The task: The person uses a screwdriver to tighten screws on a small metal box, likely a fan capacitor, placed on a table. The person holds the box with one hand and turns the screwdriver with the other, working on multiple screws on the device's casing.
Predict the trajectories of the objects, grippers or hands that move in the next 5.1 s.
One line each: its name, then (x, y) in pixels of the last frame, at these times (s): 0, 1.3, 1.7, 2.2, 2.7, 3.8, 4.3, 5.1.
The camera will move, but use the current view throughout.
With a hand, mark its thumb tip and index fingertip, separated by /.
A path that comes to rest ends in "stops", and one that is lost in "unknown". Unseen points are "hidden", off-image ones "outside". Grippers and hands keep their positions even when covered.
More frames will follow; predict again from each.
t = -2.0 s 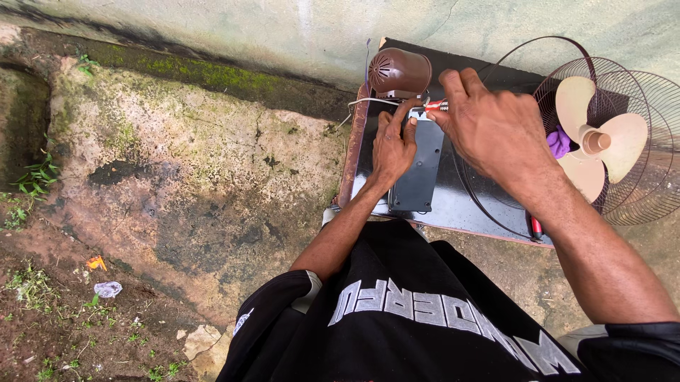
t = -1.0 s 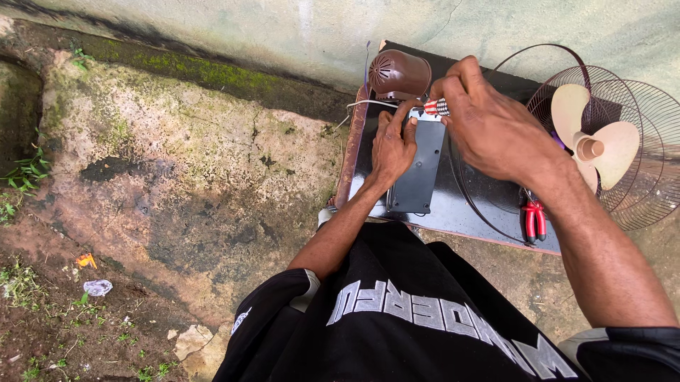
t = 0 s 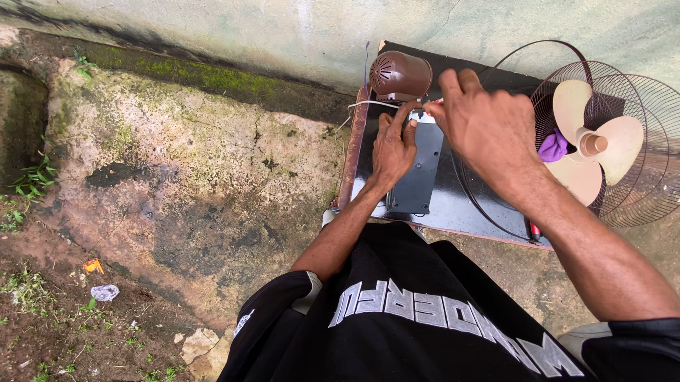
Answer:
red and white patterned screwdriver: (433, 103) (464, 103) (451, 106) (463, 102) (434, 112) (480, 119) (471, 120) (437, 112)
left hand: (413, 122)/(416, 103) (414, 133)/(395, 107) (417, 135)/(398, 108) (414, 135)/(391, 111) (415, 139)/(398, 109) (417, 132)/(398, 112) stops
right hand: (440, 116)/(466, 102) (443, 115)/(448, 111) (438, 112)/(442, 112) (439, 113)/(438, 112) (419, 125)/(418, 124) (480, 123)/(495, 106) (468, 129)/(479, 110) (431, 123)/(443, 97)

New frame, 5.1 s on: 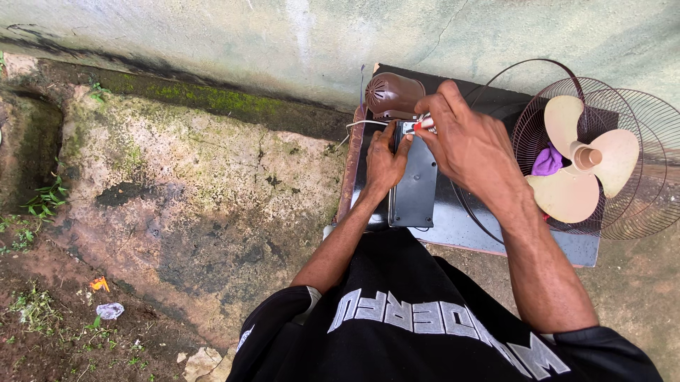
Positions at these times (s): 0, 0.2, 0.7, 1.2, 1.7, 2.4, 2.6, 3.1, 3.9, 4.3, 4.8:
red and white patterned screwdriver: (424, 123) (423, 124) (421, 128) (419, 133) (424, 129) (430, 126) (426, 129) (421, 124) (439, 127) (439, 133) (434, 126)
right hand: (418, 134)/(429, 109) (416, 125)/(430, 93) (434, 134)/(444, 110) (438, 132)/(423, 115) (432, 136)/(449, 109) (432, 121)/(452, 98) (442, 124)/(435, 111) (430, 128)/(451, 110) (430, 134)/(451, 107) (436, 136)/(452, 111) (440, 134)/(456, 116)

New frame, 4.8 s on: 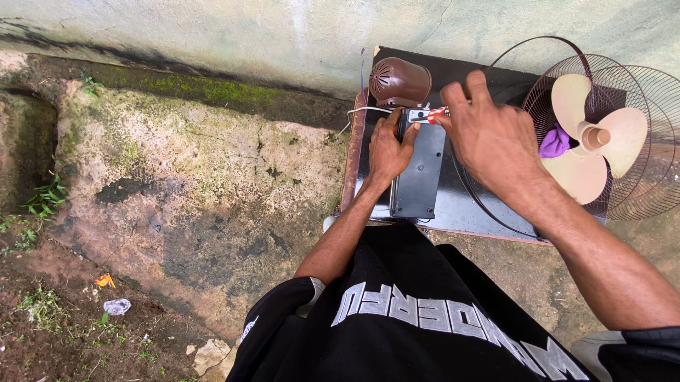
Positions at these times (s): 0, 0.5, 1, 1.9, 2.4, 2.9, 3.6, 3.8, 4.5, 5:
red and white patterned screwdriver: (437, 114) (440, 111) (430, 118) (433, 131) (434, 136) (446, 127) (445, 126) (445, 125) (417, 124) (427, 121)
right hand: (443, 121)/(459, 101) (446, 116)/(459, 91) (438, 130)/(449, 110) (441, 144)/(453, 127) (431, 152)/(453, 131) (446, 142)/(452, 120) (447, 137)/(455, 119) (440, 129)/(461, 116) (432, 130)/(428, 106) (427, 134)/(425, 119)

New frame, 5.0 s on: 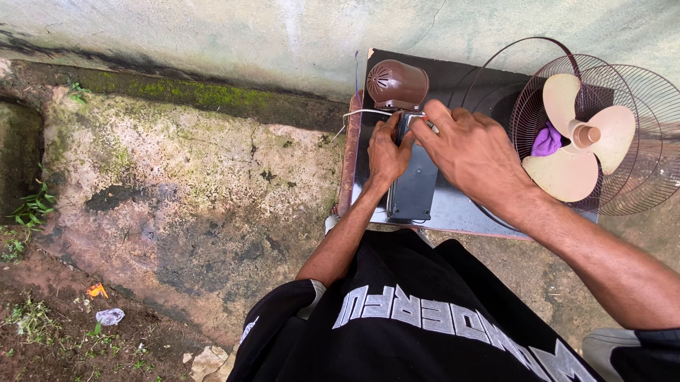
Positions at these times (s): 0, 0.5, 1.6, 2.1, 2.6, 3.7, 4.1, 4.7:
red and white patterned screwdriver: (428, 123) (426, 116) (427, 116) (439, 128) (478, 123) (464, 128) (462, 119) (459, 117)
right hand: (429, 136)/(427, 121) (431, 119)/(440, 99) (437, 126)/(440, 103) (440, 150)/(460, 124) (481, 133)/(490, 118) (480, 146)/(470, 122) (462, 132)/(477, 105) (464, 127)/(469, 98)

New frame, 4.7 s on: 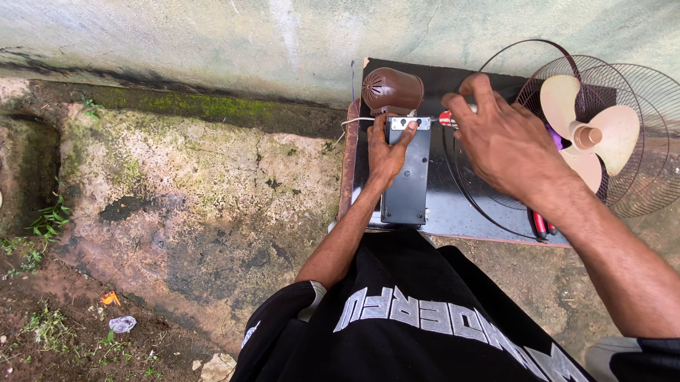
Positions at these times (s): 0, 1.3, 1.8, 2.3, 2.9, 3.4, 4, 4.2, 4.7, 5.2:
red and white patterned screwdriver: (447, 119) (470, 128) (464, 133) (461, 132) (449, 132) (438, 138) (455, 134) (451, 128) (447, 133) (488, 123)
left hand: (416, 126)/(396, 116) (420, 128)/(399, 116) (418, 128)/(397, 116) (418, 129)/(398, 117) (418, 129)/(398, 118) (415, 127)/(395, 117) (412, 125)/(394, 117) (411, 126)/(395, 116) (414, 131)/(397, 118) (413, 143)/(393, 144)
right hand: (453, 128)/(456, 100) (474, 128)/(496, 120) (466, 135)/(485, 124) (464, 135)/(482, 124) (450, 144)/(464, 114) (443, 150)/(450, 124) (449, 148)/(443, 126) (442, 148)/(447, 127) (438, 138)/(472, 128) (512, 122)/(516, 128)

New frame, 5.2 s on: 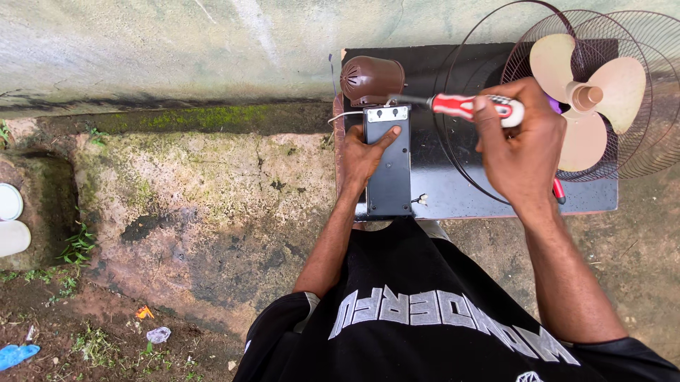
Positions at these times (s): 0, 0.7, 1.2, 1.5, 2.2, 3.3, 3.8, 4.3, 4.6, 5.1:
red and white patterned screwdriver: (459, 106) (436, 140) (428, 140) (461, 119) (407, 138) (420, 136) (437, 133) (420, 147) (415, 158) (418, 159)
fan body (dark box base with brown motor): (388, 153) (395, 144) (400, 144) (404, 144) stops
left hand: (396, 132)/(378, 135) (393, 144)/(362, 109) (401, 159)/(365, 110) (405, 158)/(368, 109) (403, 163)/(372, 110) (408, 161)/(373, 109) stops
right hand: (482, 102)/(489, 107) (426, 151)/(429, 144) (421, 144)/(427, 146) (436, 130)/(441, 128) (397, 149)/(396, 145) (420, 154)/(426, 125) (429, 135)/(444, 117) (413, 153)/(418, 139) (408, 163)/(405, 152) (413, 173)/(408, 155)

